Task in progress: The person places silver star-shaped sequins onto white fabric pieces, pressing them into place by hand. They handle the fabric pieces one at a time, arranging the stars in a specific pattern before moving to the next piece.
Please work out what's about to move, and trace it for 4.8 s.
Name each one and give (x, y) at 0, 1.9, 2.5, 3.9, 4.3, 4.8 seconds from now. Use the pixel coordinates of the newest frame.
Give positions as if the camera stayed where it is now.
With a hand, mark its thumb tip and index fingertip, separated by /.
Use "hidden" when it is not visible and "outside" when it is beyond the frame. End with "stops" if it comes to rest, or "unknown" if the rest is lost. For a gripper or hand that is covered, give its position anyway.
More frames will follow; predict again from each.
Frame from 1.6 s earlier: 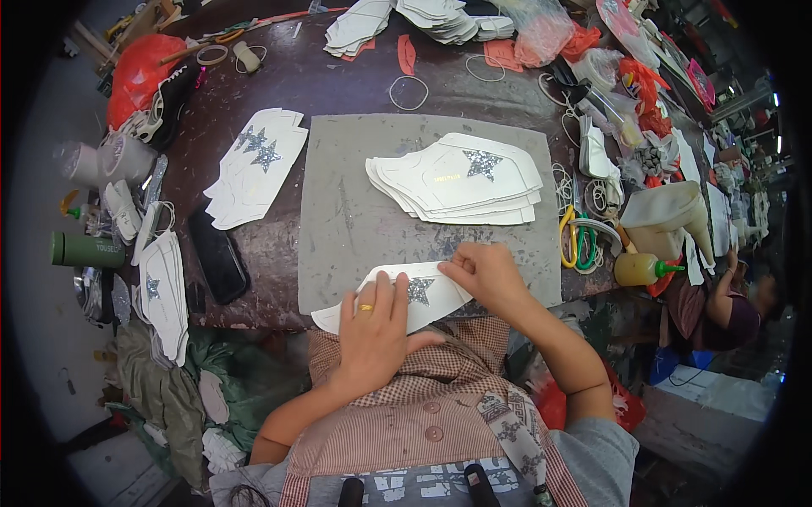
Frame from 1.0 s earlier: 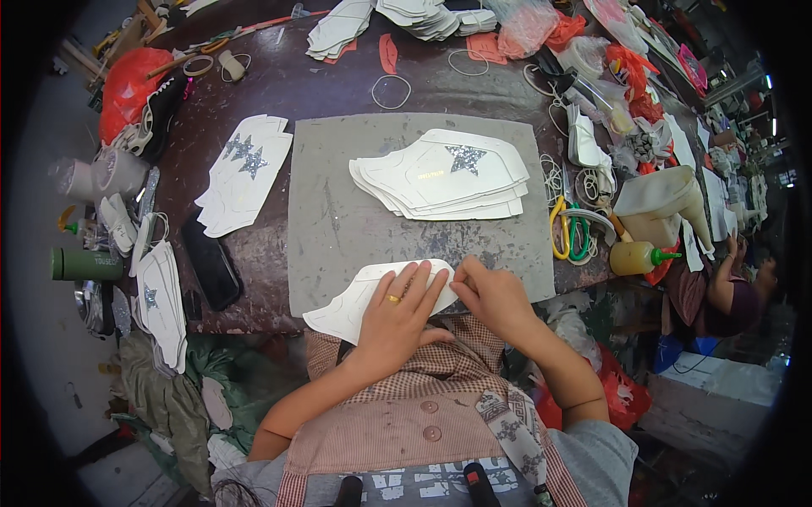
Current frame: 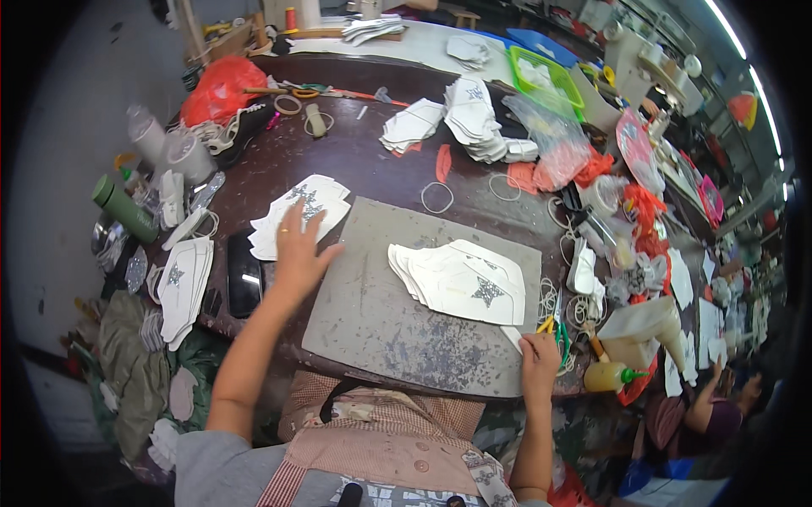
white fabric piece with silver star: (299, 218) (378, 367) (378, 368) (378, 366) stops
white angled trim strip: (518, 341) (402, 347) (398, 346) (412, 348) stops
left hand: (333, 245)/(319, 209) (370, 387)/(379, 361) (379, 407)/(377, 365) (392, 411)/(377, 351) (409, 418)/(417, 362) (403, 402)/(410, 352)
right hand: (523, 344)/(526, 339) (388, 335)/(390, 334) (383, 338)/(388, 334) (422, 350)/(431, 353) (440, 359)/(445, 361) (443, 376)/(450, 371)

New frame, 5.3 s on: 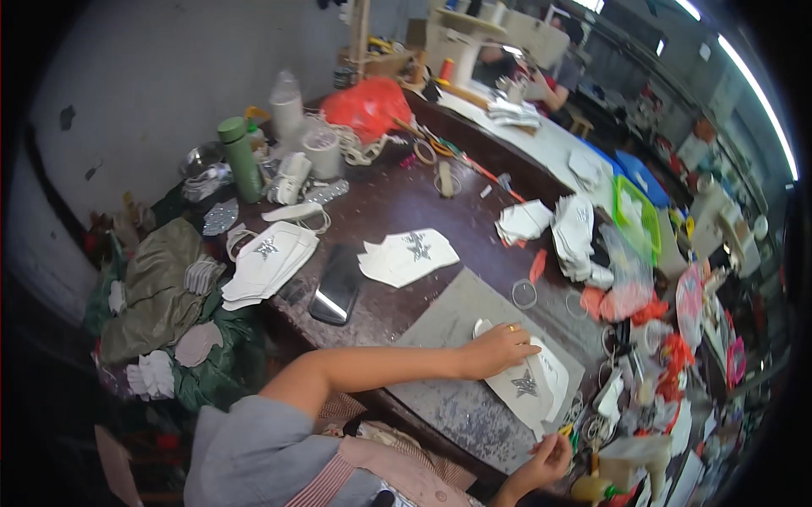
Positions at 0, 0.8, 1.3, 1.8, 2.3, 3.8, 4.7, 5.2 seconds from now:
white fabric piece with silver star: (409, 257) (409, 257) (409, 257) (409, 257) (428, 250) (432, 397) (432, 398) (432, 411)
black sneaker: (378, 143) (401, 152) (364, 59) hidden hidden hidden hidden hidden
white angled trim strip: hidden hidden hidden hidden hidden (545, 445) (544, 443) (504, 428)
left hand: (518, 368)/(539, 349) (390, 155)/(384, 150) (337, 59)/(338, 59) (347, 109)/(345, 95) (444, 275)/(456, 255) (434, 430)/(455, 420) (458, 467)/(497, 443) (408, 428)/(429, 417)
right hand: (552, 439)/(551, 437) (469, 408)/(474, 404) (466, 393)/(471, 390) (466, 396)/(469, 394) (453, 428)/(459, 425) (509, 476)/(516, 470) (549, 457)/(546, 455) (508, 420)/(505, 421)

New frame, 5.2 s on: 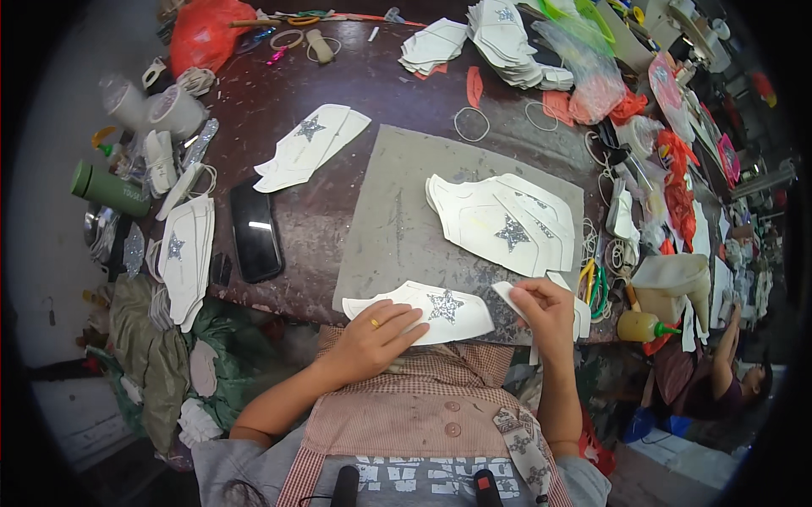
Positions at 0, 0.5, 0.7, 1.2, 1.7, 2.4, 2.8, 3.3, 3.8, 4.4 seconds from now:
white fabric piece with silver star: (422, 314) (423, 316) (424, 317) (427, 317) (423, 313) (414, 314) (416, 311) (515, 226) stops
white fabric piece with silver star: (301, 147) (301, 147) (301, 147) (301, 147) (301, 147) (301, 147) (301, 147) (301, 147) (302, 131) (420, 309)
white angled trim strip: (514, 300) (453, 294) (453, 291) (455, 293) (461, 292) (460, 292) (466, 292) hidden hidden hidden
white angled trim strip: hidden hidden hidden hidden (568, 298) (568, 298) (568, 298) (565, 296) (517, 308) (443, 287)
left hand: (408, 348)/(422, 326) (421, 361)/(413, 315) (423, 363)/(415, 316) (437, 368)/(410, 320) (446, 370)/(430, 295) (464, 369)/(477, 308) (400, 318)/(404, 278) (445, 162)/(439, 121) (294, 156)/(278, 120) (420, 347)/(418, 309)
right hand: (513, 291)/(511, 291) (431, 282)/(435, 285) (433, 283)/(436, 285) (451, 282)/(451, 282) (477, 292)/(485, 300) (489, 321)/(495, 321) (535, 306)/(541, 295) (577, 317)/(584, 305) (520, 284)/(519, 279) (439, 280)/(441, 278)

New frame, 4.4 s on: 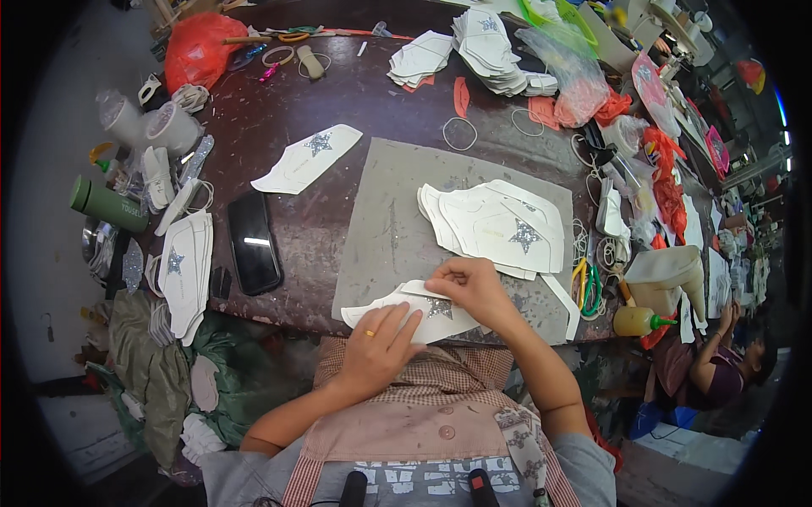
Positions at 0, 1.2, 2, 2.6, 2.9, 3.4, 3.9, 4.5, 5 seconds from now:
white fabric piece with silver star: (416, 316) (419, 313) (413, 311) (511, 260) (506, 222) stops
white fabric piece with silver star: (308, 160) (308, 160) (308, 160) (308, 160) (312, 156) (320, 183) (324, 175) (424, 314) (423, 313)
white angled trim strip: (438, 293) (457, 289) (459, 287) hidden hidden hidden hidden hidden hidden
white angled trim strip: (566, 302) (566, 302) (566, 302) (569, 319) (570, 328) (525, 301) (518, 303) (460, 287) (450, 289)
left hand: (418, 352)/(414, 315) (440, 366)/(424, 299) (466, 365)/(470, 304) (500, 247)/(520, 216) (350, 148)/(323, 116) (299, 172)/(281, 146) (315, 189)/(299, 167) (405, 333)/(415, 302) (431, 363)/(414, 320)
right hand: (433, 286)/(435, 285) (473, 287)/(478, 297) (485, 314)/(490, 312) (550, 293)/(556, 286) (574, 315)/(575, 306) (530, 290)/(528, 286) (520, 287)/(519, 283) (456, 285)/(455, 284) (436, 281)/(439, 284)

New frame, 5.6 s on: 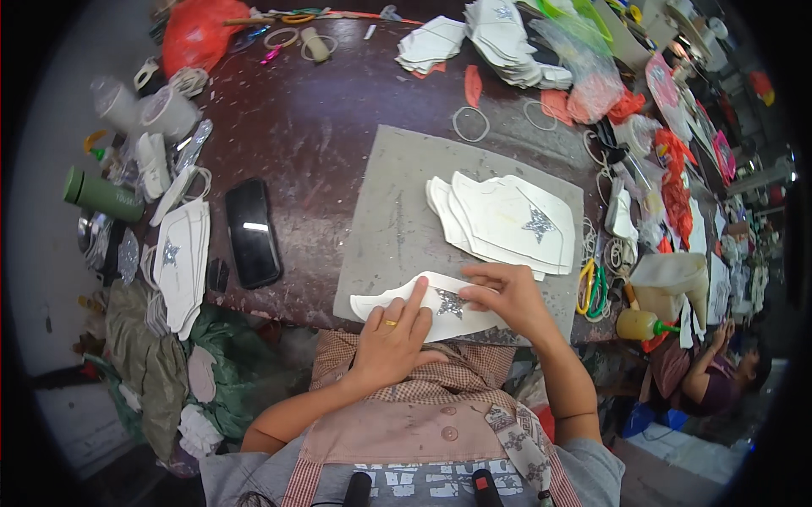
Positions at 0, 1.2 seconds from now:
left hand: (440, 359)/(417, 315) (467, 360)/(481, 297)
right hand: (461, 286)/(463, 284) (486, 318)/(495, 310)

